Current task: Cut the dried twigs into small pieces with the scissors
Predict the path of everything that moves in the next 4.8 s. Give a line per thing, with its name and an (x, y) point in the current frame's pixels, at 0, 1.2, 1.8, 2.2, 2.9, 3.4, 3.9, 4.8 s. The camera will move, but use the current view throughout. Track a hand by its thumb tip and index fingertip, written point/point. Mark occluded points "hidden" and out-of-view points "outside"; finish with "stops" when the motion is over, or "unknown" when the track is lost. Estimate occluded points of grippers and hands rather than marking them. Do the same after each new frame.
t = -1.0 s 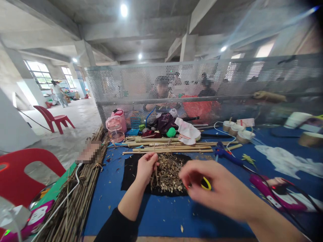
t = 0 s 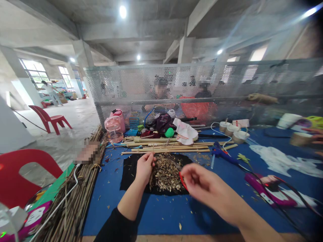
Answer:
small bunch of thin dried twigs: (152, 169) (160, 161) (162, 161) (164, 161) (165, 162) (164, 162) (163, 161) (152, 160)
left hand: (156, 153)/(156, 154) (161, 160)/(161, 159) (162, 162)/(163, 161) (164, 162)/(164, 162) (164, 163)/(164, 163) (164, 163)/(164, 163) (163, 162)/(163, 162) (152, 151)/(150, 152)
right hand: (202, 222)/(194, 209) (183, 167)/(175, 179) (179, 166)/(175, 179) (182, 163)/(171, 177) (182, 163)/(171, 177) (181, 164)/(169, 177) (180, 165)/(169, 178) (185, 168)/(172, 175)

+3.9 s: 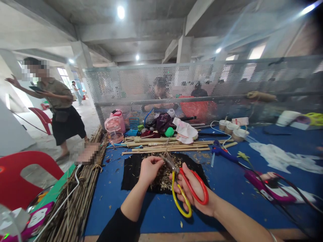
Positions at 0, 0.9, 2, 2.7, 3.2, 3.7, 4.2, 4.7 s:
scissors with red and yellow handles: (181, 179) (184, 179) (178, 177) (180, 177) (180, 182) (180, 147) (170, 161) (170, 163)
small bunch of thin dried twigs: (163, 160) (152, 159) (154, 162) (156, 161) (157, 162) (163, 165) stops
left hand: (163, 161)/(163, 162) (152, 151)/(150, 152) (155, 151)/(151, 153) (158, 153)/(154, 156) (160, 155)/(157, 156) (164, 156)/(163, 155) (172, 161)/(171, 164) (170, 162)/(169, 165)
right hand: (180, 164)/(170, 177) (185, 167)/(173, 174) (186, 163)/(167, 171) (187, 165)/(172, 175) (186, 169)/(172, 179) (173, 152)/(173, 145) (164, 168)/(165, 150) (165, 169)/(166, 154)

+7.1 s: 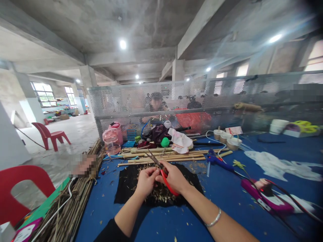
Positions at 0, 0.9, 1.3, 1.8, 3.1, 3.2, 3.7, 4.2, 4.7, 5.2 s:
left hand: (161, 169)/(161, 176) (160, 169)/(159, 176) (162, 170)/(161, 179) (160, 169)/(161, 175) (157, 168)/(159, 170) (157, 168)/(160, 172) (157, 169)/(160, 175) (158, 168)/(160, 173) (156, 168)/(159, 167) (156, 168)/(158, 166)

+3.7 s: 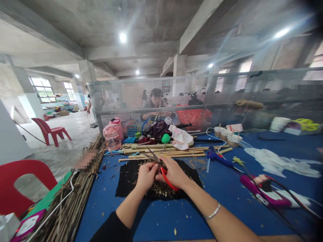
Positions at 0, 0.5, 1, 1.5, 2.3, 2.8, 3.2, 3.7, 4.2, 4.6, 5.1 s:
left hand: (158, 164)/(160, 170) (159, 164)/(161, 168) (157, 164)/(159, 163) (157, 163)/(158, 161) (156, 162)/(159, 167) (155, 162)/(156, 162) (157, 163)/(158, 161) (157, 163)/(158, 160) (158, 163)/(161, 165) stops
right hand: (155, 177)/(157, 160) (156, 174)/(157, 163) (155, 176)/(158, 158) (155, 173)/(156, 160) (155, 175)/(156, 161) (156, 175)/(157, 159) (156, 170)/(156, 160) (157, 169)/(156, 162) (155, 174)/(158, 159) (155, 173)/(157, 162) (156, 171)/(157, 164)

